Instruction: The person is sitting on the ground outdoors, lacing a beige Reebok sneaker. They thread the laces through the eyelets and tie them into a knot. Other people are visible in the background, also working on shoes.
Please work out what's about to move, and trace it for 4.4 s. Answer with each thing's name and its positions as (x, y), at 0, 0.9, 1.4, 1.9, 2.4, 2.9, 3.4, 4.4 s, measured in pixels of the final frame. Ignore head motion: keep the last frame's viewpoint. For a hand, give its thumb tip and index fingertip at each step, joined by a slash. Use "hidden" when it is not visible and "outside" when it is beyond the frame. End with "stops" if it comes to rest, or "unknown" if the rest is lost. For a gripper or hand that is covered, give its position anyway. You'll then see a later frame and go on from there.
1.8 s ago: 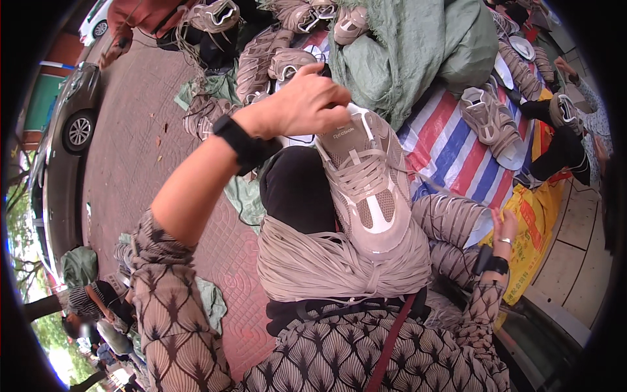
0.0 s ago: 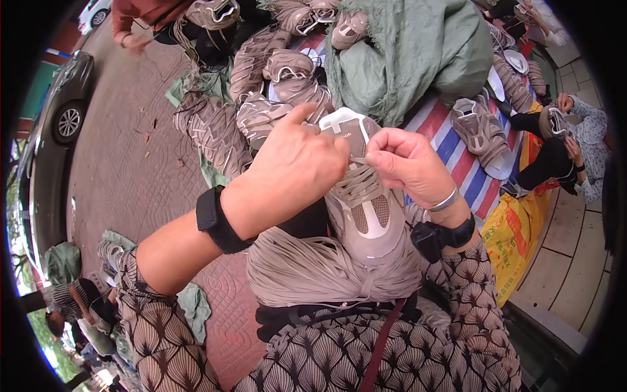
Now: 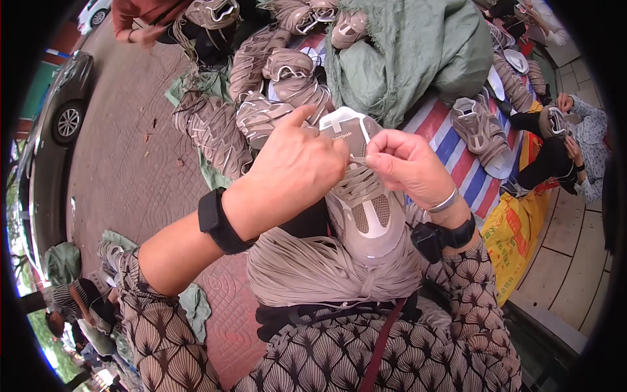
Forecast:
beige shoelace: (359, 180) (359, 180) (359, 179) (356, 169) (360, 169) (365, 168) (359, 168) (355, 176)
left hand: (327, 156)/(326, 152) (339, 168)/(328, 165) (336, 166)/(330, 159) (267, 172)/(263, 168) (164, 259)/(165, 259) (163, 242)/(166, 234) (170, 224)/(173, 218) (318, 181)/(316, 180)
right hand: (371, 157)/(370, 160) (369, 150)/(373, 148) (360, 150)/(363, 146) (399, 159)/(401, 151) (409, 164)/(410, 160) (490, 180)/(485, 174) (499, 171)/(496, 170) (391, 147)/(361, 128)

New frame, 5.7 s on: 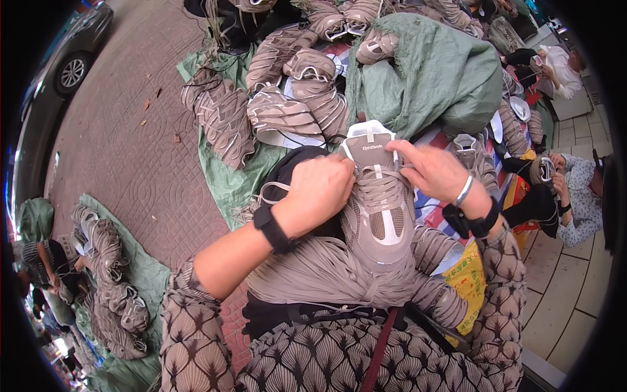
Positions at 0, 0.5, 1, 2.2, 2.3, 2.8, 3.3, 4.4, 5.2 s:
beige shoelace: (376, 187) (376, 188) (378, 186) (377, 184) (380, 186) (378, 184) (378, 185) (383, 107) (374, 185)
left hand: (346, 182)/(343, 173) (344, 182)/(342, 172) (365, 137)/(362, 143) (369, 135)/(359, 123) (364, 174)/(352, 162) (349, 151)/(344, 149) (345, 184)/(345, 180) (401, 183)/(399, 166) (377, 113)/(375, 127)
right hand: (408, 172)/(392, 146) (407, 175)/(405, 161) (383, 133)/(385, 132) (396, 63)/(383, 73) (395, 65)/(381, 75) (401, 72)/(386, 85) (387, 69)/(372, 80) (401, 40)/(387, 49) (401, 33)/(386, 43)

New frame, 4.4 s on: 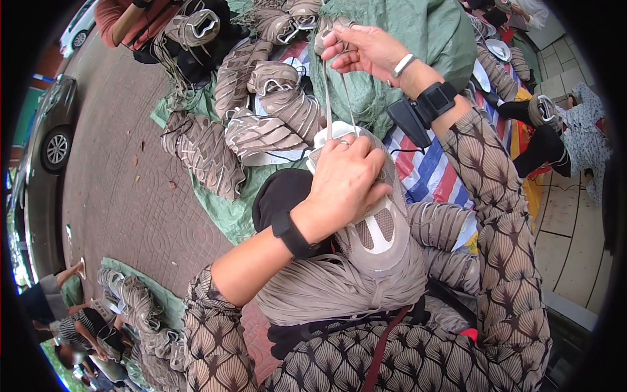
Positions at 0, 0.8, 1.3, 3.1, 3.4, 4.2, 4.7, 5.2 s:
beige shoelace: (338, 108) (353, 192) (353, 192) (356, 187) (358, 188) (366, 191) (362, 194) (360, 186)
left hand: (382, 182)/(374, 166) (333, 117)/(338, 130) (281, 63)/(306, 79) (303, 193)/(311, 194) (301, 180)/(305, 170) (328, 184)/(323, 182) (325, 194)/(325, 179) (327, 147)/(327, 151)
right hand: (336, 27)/(326, 43) (331, 21)/(321, 37) (346, 88)/(349, 101) (387, 151)/(387, 159) (391, 152)/(395, 152) (391, 158)/(395, 157) (398, 166)/(393, 151) (337, 89)/(339, 93)

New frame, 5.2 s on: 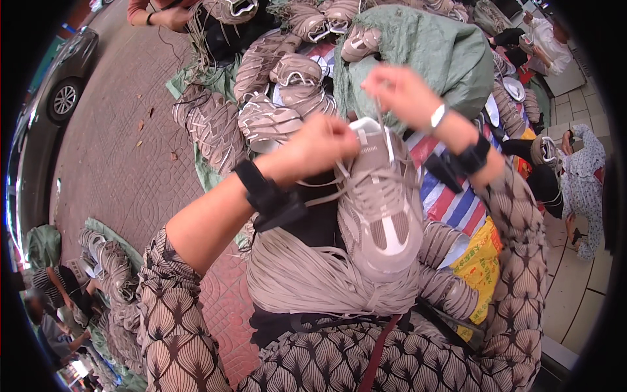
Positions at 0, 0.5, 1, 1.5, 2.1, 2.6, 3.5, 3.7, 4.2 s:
beige shoelace: (373, 186) (369, 188) (371, 187) (374, 183) (376, 186) (374, 186) (367, 177) (368, 177) (354, 186)
left hand: (350, 143)/(348, 147) (348, 63)/(352, 65) (341, 61)/(350, 67) (313, 157)/(317, 162) (377, 153)/(377, 145) (382, 155)/(379, 153) (242, 129)/(250, 137) (228, 141)/(238, 146) (185, 153)/(199, 137)
right hand: (369, 92)/(370, 97) (354, 60)/(345, 66) (414, 15)/(403, 17) (419, 142)/(401, 120) (400, 147)/(385, 128) (401, 142)/(386, 125) (407, 146)/(395, 140) (414, 144)/(404, 137) (355, 160)/(350, 152)

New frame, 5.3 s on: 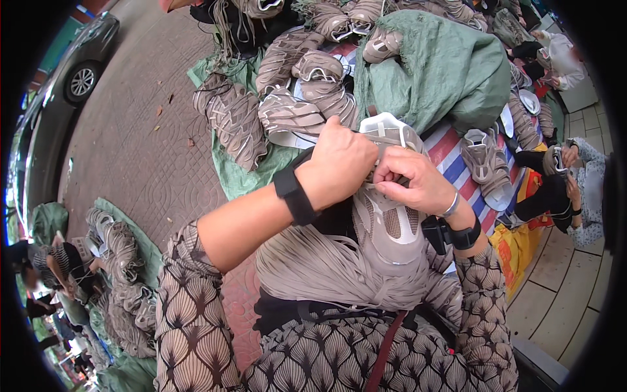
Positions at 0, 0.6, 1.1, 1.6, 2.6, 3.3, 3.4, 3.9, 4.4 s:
beige laced sneaker upper: (390, 199) (391, 194) (388, 192) (393, 194) (394, 198) (381, 177) (408, 185) (396, 177) (348, 109)
stack of unlaced beige sneaker uppers: hidden hidden hidden hidden hidden (397, 187) (392, 181) (382, 192) (474, 158)
beige shoelace: (377, 186) (380, 179) (375, 178) (393, 177) (396, 182) (404, 178) (416, 181) (406, 175) hidden
left hand: (354, 164)/(348, 164) (353, 167)/(352, 146) (340, 104)/(336, 109) (327, 122)/(344, 98) (353, 180)/(349, 173) (388, 256)/(412, 220) (392, 240)/(421, 215) (371, 234)/(399, 228) (293, 108)/(295, 75)

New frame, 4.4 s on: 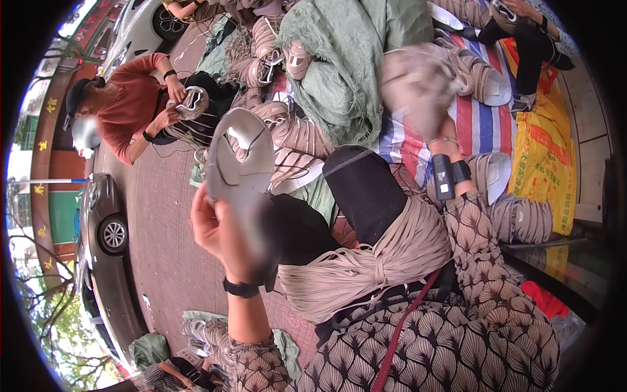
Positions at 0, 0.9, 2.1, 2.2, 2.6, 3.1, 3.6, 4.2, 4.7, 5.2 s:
stack of unlaced beige sneaker uppers: (416, 86) (341, 186) (324, 197) (324, 197) (324, 197) (324, 197) (324, 197) (319, 202) (327, 197) (327, 198)
beige shoelace: hidden hidden (417, 391) outside (319, 45) (399, 193) (343, 239) (331, 204) (340, 201) (339, 202)
left hand: (220, 200)/(204, 183) (365, 241)/(358, 196) outside/(347, 391) outside (92, 371)/(137, 388) (323, 266)/(320, 270) (347, 249)/(338, 249) (324, 213)/(319, 208) (332, 207)/(325, 202) (332, 207)/(325, 202)
right hand: (435, 100)/(421, 94) (371, 147)/(364, 137) unknown

